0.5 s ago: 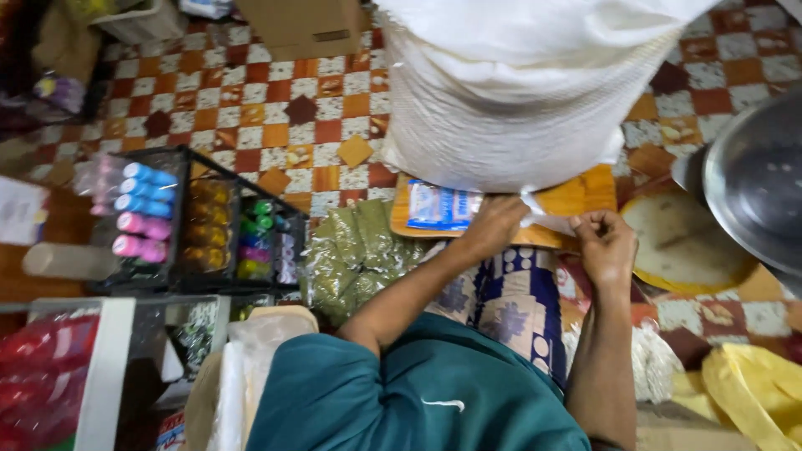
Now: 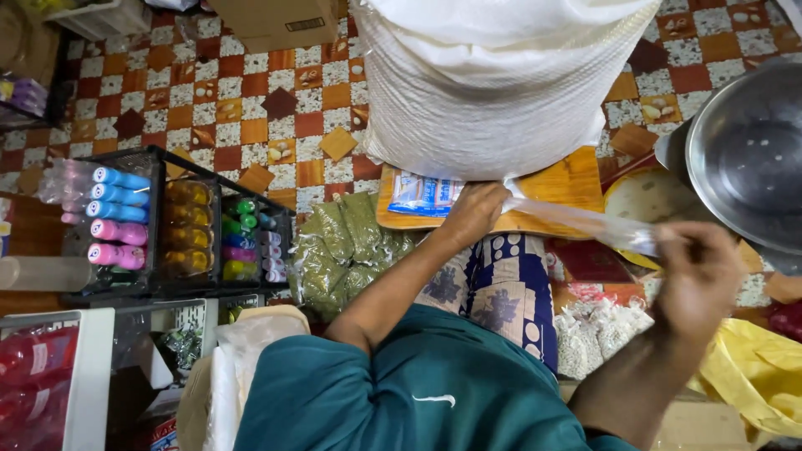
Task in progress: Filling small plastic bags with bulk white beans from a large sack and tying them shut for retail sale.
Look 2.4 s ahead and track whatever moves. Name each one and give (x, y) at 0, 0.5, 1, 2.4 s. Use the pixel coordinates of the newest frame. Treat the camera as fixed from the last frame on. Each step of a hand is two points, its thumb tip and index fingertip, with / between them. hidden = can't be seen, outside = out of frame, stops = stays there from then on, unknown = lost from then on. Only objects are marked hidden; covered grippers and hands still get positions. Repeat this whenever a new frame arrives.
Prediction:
small clear plastic bag: (586, 224) (621, 238) (546, 255) hidden
left hand: (500, 202)/(512, 197) (524, 215)/(536, 200) (534, 227)/(537, 239) unknown
right hand: (665, 230)/(670, 229) (675, 230)/(661, 253) (572, 252)/(581, 241) unknown

